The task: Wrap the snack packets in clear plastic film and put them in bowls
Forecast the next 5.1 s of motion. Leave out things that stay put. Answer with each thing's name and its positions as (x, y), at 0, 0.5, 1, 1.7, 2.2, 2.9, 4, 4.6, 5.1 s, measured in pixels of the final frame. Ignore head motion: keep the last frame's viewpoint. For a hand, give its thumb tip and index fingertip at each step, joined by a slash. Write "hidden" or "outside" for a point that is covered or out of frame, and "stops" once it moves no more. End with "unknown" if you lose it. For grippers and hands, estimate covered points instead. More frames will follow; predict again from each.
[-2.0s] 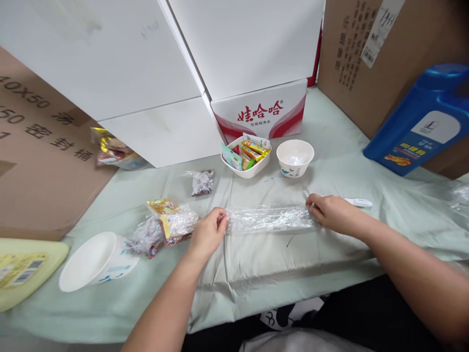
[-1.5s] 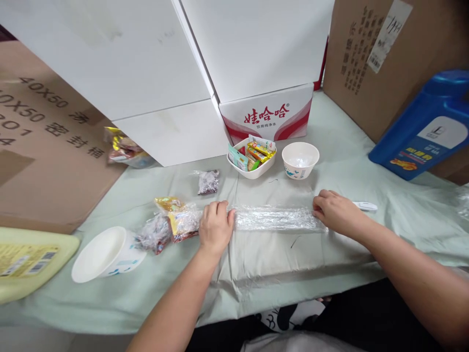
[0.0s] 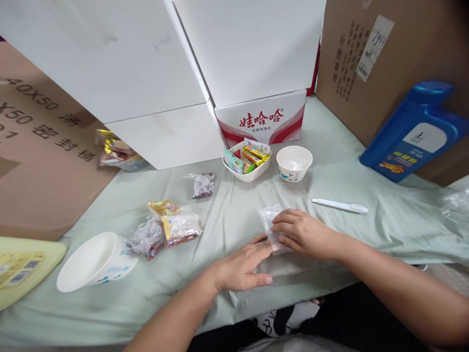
clear plastic film sheet: (201, 184) (201, 184) (201, 184) (201, 184) (201, 184) (201, 184) (214, 181) (267, 215) (273, 228)
dark brown snack packet: (204, 185) (204, 185) (204, 185) (204, 185) (204, 185) (204, 185) (215, 183) (267, 218) (275, 230)
left hand: (278, 283)/(289, 246) (267, 257)/(274, 242) (259, 243)/(268, 242) (263, 246)/(267, 233) (270, 250)/(275, 238) (262, 234)/(272, 233) (219, 187)/(216, 178) (263, 228)/(254, 198) (264, 234)/(275, 221)
right hand: (279, 237)/(271, 234) (274, 233)/(266, 220) (276, 264)/(271, 247) (284, 217)/(282, 217) (287, 212)/(282, 209) (291, 228)/(295, 219) (342, 204)/(334, 206) (289, 226)/(276, 224) (278, 239)/(269, 210)

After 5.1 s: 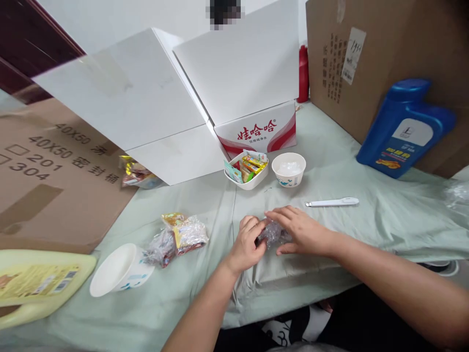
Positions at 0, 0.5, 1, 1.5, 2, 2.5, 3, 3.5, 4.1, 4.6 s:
clear plastic film sheet: (272, 232) (280, 202) (268, 226) (256, 228) (264, 220) (257, 231) (265, 253) (254, 243) (254, 243) (269, 251)
dark brown snack packet: (272, 234) (288, 203) (271, 228) (261, 231) (267, 229) (261, 234) (267, 239) (238, 173) (250, 157) (246, 163)
left hand: (264, 238)/(274, 226) (230, 219)/(229, 215) (252, 227)/(257, 226) (231, 215)/(233, 214) (255, 232)/(257, 219) (257, 296)/(259, 286) (265, 254)/(265, 227) (237, 178)/(241, 171) (258, 177)/(266, 177) (243, 241)/(247, 231)
right hand: (277, 243)/(267, 215) (306, 195)/(299, 186) (282, 221)/(282, 224) (280, 227)/(275, 217) (281, 222)/(271, 221) (272, 240)/(268, 220) (282, 252)/(268, 219) (278, 253)/(270, 226) (280, 254)/(271, 227) (286, 262)/(285, 233)

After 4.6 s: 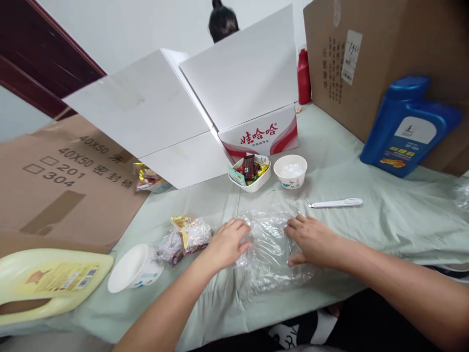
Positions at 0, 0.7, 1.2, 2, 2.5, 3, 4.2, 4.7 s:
clear plastic film sheet: (271, 251) (270, 241) (268, 246) (269, 225) (270, 229) (271, 231) (268, 230) (277, 229)
left hand: (246, 242)/(250, 232) (242, 246)/(247, 238) (239, 290)/(250, 258) (244, 234)/(237, 229) (243, 237)/(238, 229) (242, 232)/(238, 233) (229, 228)/(237, 222) (256, 240)/(260, 228)
right hand: (289, 263)/(287, 235) (294, 227)/(289, 203) (314, 270)/(291, 249) (302, 211)/(300, 213) (300, 222)/(298, 212) (300, 206)/(293, 205) (300, 209)/(296, 211) (300, 209)/(297, 211)

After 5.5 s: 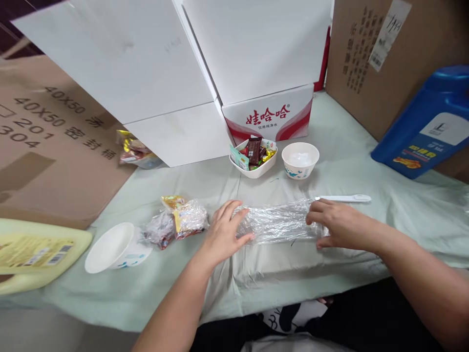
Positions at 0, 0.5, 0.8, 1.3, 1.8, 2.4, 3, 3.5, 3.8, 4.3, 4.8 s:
clear plastic film sheet: (278, 222) (275, 221) (275, 218) (273, 218) (292, 231) (292, 227) (288, 228) (286, 229) (286, 224) (288, 222) (279, 222)
left hand: (251, 234)/(249, 214) (233, 233)/(235, 237) (234, 214)/(235, 216) (229, 212)/(236, 206) (285, 287)/(304, 266) (282, 285)/(299, 264) (284, 263)/(288, 241) (283, 263)/(287, 236) (283, 262)/(285, 235) (283, 257)/(289, 236) (275, 235)/(280, 236)
right hand: (318, 244)/(310, 228) (325, 234)/(325, 240) (317, 211)/(316, 215) (310, 211)/(313, 213) (303, 244)/(296, 248) (292, 217)/(283, 210) (292, 239)/(287, 229) (293, 232)/(287, 233) (284, 213)/(285, 214) (295, 212)/(285, 210) (290, 217)/(284, 216)

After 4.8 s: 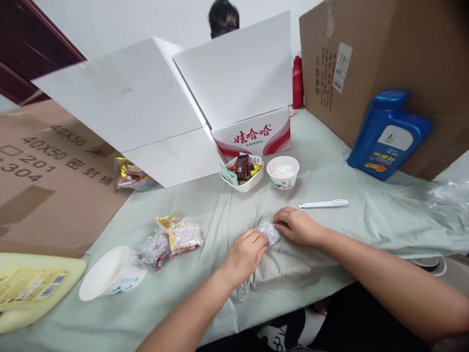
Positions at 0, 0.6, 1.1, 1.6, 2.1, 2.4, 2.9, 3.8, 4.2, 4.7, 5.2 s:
yellow and red snack packets: (185, 237) (185, 237) (185, 237) (185, 237) (206, 225) (199, 231) (237, 222) (255, 229) (255, 229) (254, 232) (251, 234)
clear plastic film sheet: (188, 234) (188, 234) (188, 234) (188, 234) (210, 221) (201, 228) (239, 219) (246, 227) (246, 227) (254, 233) (251, 234)
left hand: (265, 245)/(270, 246) (258, 228)/(266, 231) (286, 175)/(285, 178) (240, 224)/(242, 215) (207, 226)/(212, 223) (208, 231)/(206, 225) (239, 230)/(235, 212) (231, 228)/(229, 231) (228, 231)/(222, 214) (242, 232)/(246, 225) (240, 235)/(247, 235)
right hand: (278, 226)/(273, 225) (280, 233)/(277, 231) (279, 235)/(276, 231) (304, 214)/(298, 207) (315, 204)/(308, 206) (307, 204)/(303, 206) (306, 205)/(302, 206) (263, 237)/(258, 215) (273, 220)/(270, 223) (267, 235)/(259, 236) (263, 242)/(250, 238)

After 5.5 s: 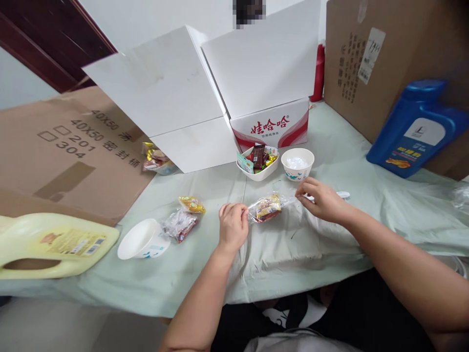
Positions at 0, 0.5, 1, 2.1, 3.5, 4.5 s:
yellow and red snack packets: (267, 208) (270, 220) (273, 218) (276, 214) (274, 226) (233, 167)
clear plastic film sheet: (270, 207) (272, 219) (275, 218) (285, 238) (270, 239) (262, 222)
left hand: (245, 211)/(249, 213) (252, 216)/(256, 215) (251, 228)/(257, 226) (267, 229)/(274, 222) (261, 234)/(272, 217) (232, 167)/(228, 165)
right hand: (301, 198)/(297, 200) (289, 215)/(285, 204) (303, 219)/(303, 222) (301, 209)/(313, 186) (286, 226)/(284, 224) (284, 231)/(284, 227)

